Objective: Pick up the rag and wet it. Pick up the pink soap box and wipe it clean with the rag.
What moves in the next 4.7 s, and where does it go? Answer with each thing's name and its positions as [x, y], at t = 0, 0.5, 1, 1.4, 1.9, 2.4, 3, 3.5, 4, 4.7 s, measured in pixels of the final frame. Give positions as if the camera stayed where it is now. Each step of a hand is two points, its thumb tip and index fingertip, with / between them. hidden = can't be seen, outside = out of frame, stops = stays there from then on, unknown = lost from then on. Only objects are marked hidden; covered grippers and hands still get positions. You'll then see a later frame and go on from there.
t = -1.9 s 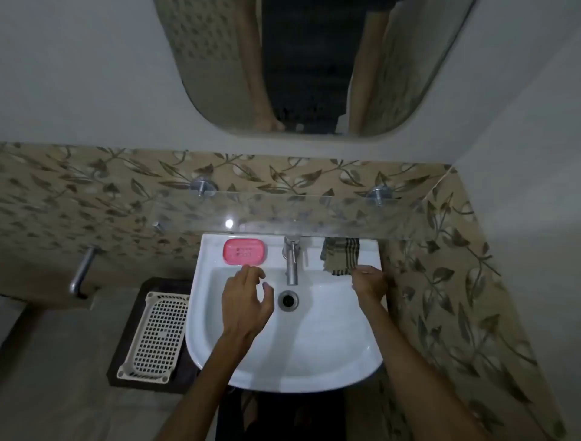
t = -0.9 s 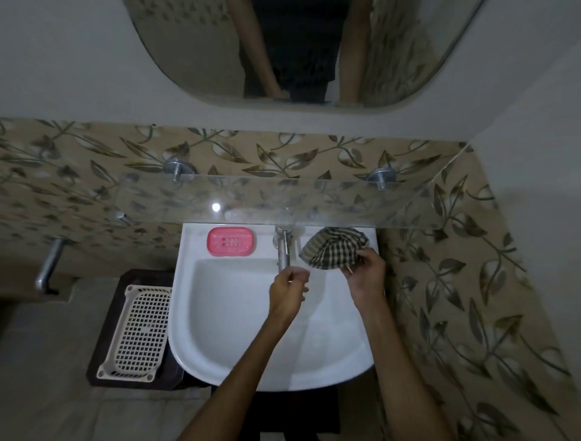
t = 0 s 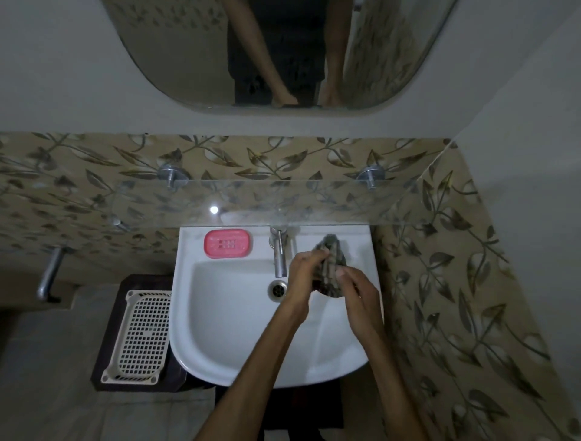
green checked rag: [329, 266] [321, 267] [323, 282] [332, 268] [344, 271] [326, 281] [336, 282] [311, 300] [292, 311] [282, 288]
pink soap box: [227, 244] [227, 244] [227, 244] [227, 244] [227, 244] [227, 244] [227, 244] [229, 244] [230, 240] [251, 263]
left hand: [328, 251]/[330, 260] [303, 265]/[317, 257] [307, 277]/[320, 271] [337, 295]/[322, 239] [331, 279]/[340, 266] [296, 298]/[302, 285] [322, 263]/[322, 265] [223, 253]/[222, 224] [228, 237]/[221, 217] [259, 288]/[240, 245]
right hand: [337, 275]/[329, 271] [334, 274]/[347, 258] [347, 262]/[349, 250] [348, 252]/[346, 242] [349, 285]/[330, 291] [328, 269]/[320, 264] [337, 276]/[329, 260] [315, 278]/[311, 275] [289, 292]/[291, 292] [269, 270]/[279, 273]

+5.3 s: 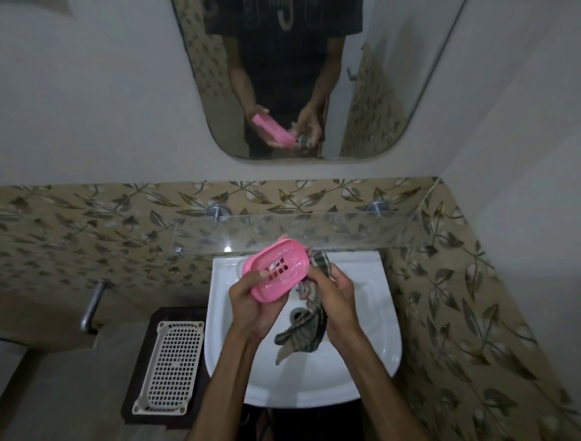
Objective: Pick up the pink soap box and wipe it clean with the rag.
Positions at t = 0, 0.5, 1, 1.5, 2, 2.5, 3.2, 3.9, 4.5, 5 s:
green checked rag: [309, 314] [318, 265] [326, 253] [339, 256] [339, 253] [320, 265] [314, 259] [332, 249] [311, 268] [327, 265]
pink soap box: [277, 269] [285, 269] [287, 249] [298, 252] [297, 251] [293, 254] [292, 237] [295, 240] [289, 241] [295, 237]
left hand: [277, 275]/[286, 245] [287, 277]/[296, 235] [281, 258]/[297, 215] [299, 267]/[312, 212] [298, 267]/[310, 211] [293, 274]/[309, 215] [294, 255]/[310, 201] [295, 256]/[313, 208] [294, 254]/[307, 210] [300, 255]/[305, 212]
right hand: [305, 268]/[304, 271] [318, 270]/[311, 253] [327, 253]/[312, 235] [324, 252]/[324, 243] [322, 251]/[322, 235] [317, 261]/[310, 251] [307, 252]/[301, 242] [313, 249]/[311, 237] [297, 258]/[294, 247] [308, 254]/[308, 241]

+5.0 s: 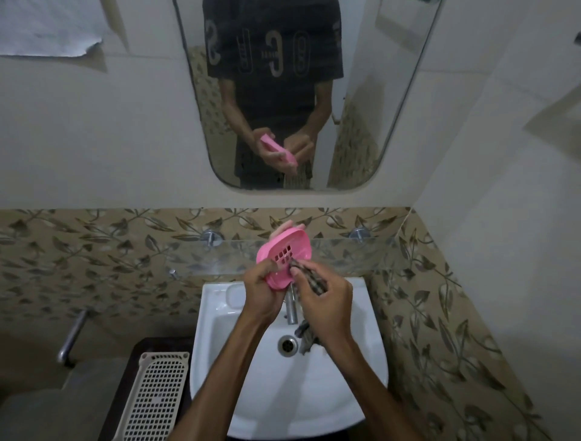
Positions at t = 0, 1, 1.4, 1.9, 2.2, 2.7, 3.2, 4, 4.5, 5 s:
green checked rag: [312, 283] [305, 280] [308, 321] [307, 316] [296, 287] [296, 285] [295, 334] [298, 322] [310, 280] [321, 258]
pink soap box: [284, 256] [275, 261] [279, 259] [282, 258] [280, 260] [279, 258] [288, 255] [275, 247] [282, 245] [292, 243]
left hand: [288, 272]/[294, 235] [263, 273]/[282, 247] [268, 273]/[284, 252] [272, 272]/[285, 249] [271, 275]/[281, 258] [271, 277]/[282, 251] [294, 271]/[290, 224] [276, 254]/[301, 230] [272, 224]/[298, 224] [285, 215]/[311, 223]
right hand: [296, 273]/[296, 261] [287, 271]/[286, 260] [290, 269]/[288, 258] [292, 267]/[292, 258] [284, 281]/[282, 275] [276, 285]/[274, 278] [287, 274]/[286, 271] [289, 272]/[291, 261] [296, 270]/[296, 258] [308, 250]/[304, 243]

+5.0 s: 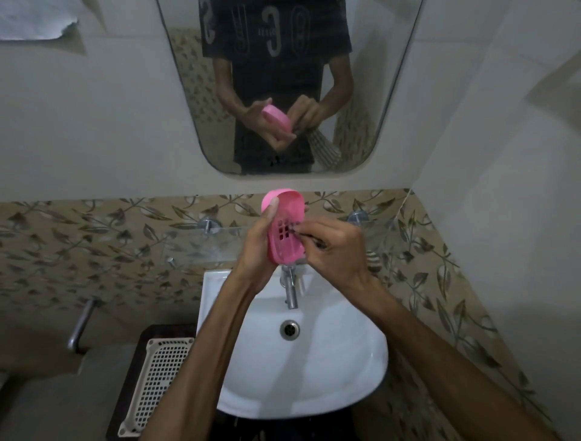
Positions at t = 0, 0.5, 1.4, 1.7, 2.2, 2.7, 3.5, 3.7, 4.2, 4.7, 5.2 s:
green checked rag: [315, 241] [319, 254] [318, 251] [303, 271] [310, 308] [315, 306] [323, 317] [319, 313] [318, 319] [308, 272] [310, 319]
pink soap box: [284, 226] [286, 231] [285, 238] [280, 236] [285, 246] [283, 245] [280, 247] stops
left hand: [276, 199]/[304, 206] [275, 211]/[301, 210] [267, 217]/[302, 218] [261, 217]/[297, 220] [268, 228]/[298, 230] [267, 224]/[294, 224] [257, 227]/[285, 223] [262, 225]/[289, 220] [267, 229]/[291, 220] [274, 230]/[289, 222] [272, 227]/[287, 222]
right hand: [302, 234]/[298, 227] [300, 248]/[299, 239] [302, 246]/[301, 236] [292, 260]/[288, 250] [295, 251]/[290, 238] [288, 233]/[287, 223] [296, 266]/[294, 257] [297, 267]/[295, 257] [296, 265]/[295, 257] [292, 268]/[289, 258] [299, 260]/[301, 255]

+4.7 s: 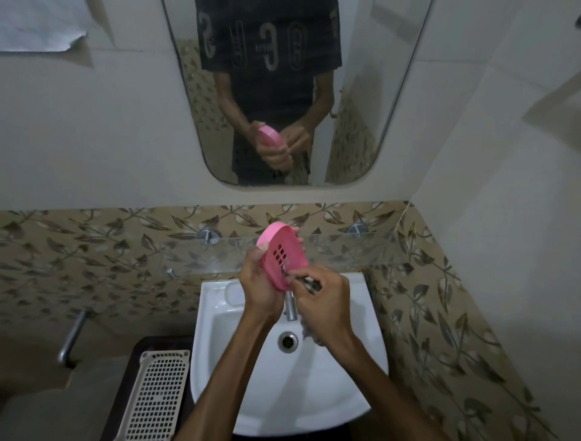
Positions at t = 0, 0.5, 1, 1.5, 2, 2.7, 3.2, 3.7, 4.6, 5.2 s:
green checked rag: [310, 285] [312, 333] [317, 266] [311, 288] [317, 317] [326, 317] [319, 274] [309, 286] [317, 269] [333, 328]
pink soap box: [281, 256] [281, 256] [288, 262] [279, 265] [283, 267] [292, 265] stops
left hand: [277, 242]/[290, 233] [275, 240]/[289, 233] [284, 248]/[302, 237] [271, 257]/[292, 234] [279, 259]/[298, 237] [284, 258]/[306, 233] [285, 259]/[306, 232] [278, 259]/[304, 238] [279, 251]/[303, 236] [288, 255]/[305, 233]
right hand: [294, 280]/[291, 270] [300, 272]/[302, 267] [305, 265]/[304, 254] [301, 275]/[297, 262] [301, 276]/[300, 267] [313, 271]/[308, 259] [306, 270]/[305, 259] [300, 272]/[295, 261] [309, 263]/[301, 253] [308, 273]/[304, 263]

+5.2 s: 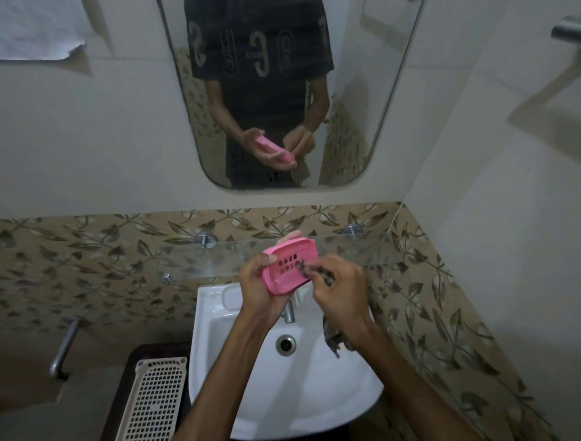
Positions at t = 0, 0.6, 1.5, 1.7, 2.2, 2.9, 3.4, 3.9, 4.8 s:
green checked rag: [333, 329] [312, 292] [311, 345] [315, 319] [312, 263] [310, 266] [303, 272] [315, 333] [304, 334]
pink soap box: [290, 265] [290, 270] [291, 268] [291, 270] [281, 262] [285, 250] [282, 251] [284, 253] [277, 259]
left hand: [288, 257]/[303, 236] [290, 267]/[305, 244] [287, 263]/[300, 237] [291, 268]/[299, 239] [272, 273]/[295, 250] [275, 262]/[288, 243] [273, 262]/[284, 246] [273, 266]/[286, 247] [271, 262]/[283, 253]
right hand: [307, 276]/[303, 266] [297, 287]/[294, 278] [308, 275]/[311, 265] [304, 273]/[305, 270] [298, 262]/[296, 249] [298, 266]/[292, 255] [288, 272]/[284, 262] [286, 275]/[287, 266] [275, 286]/[270, 274]

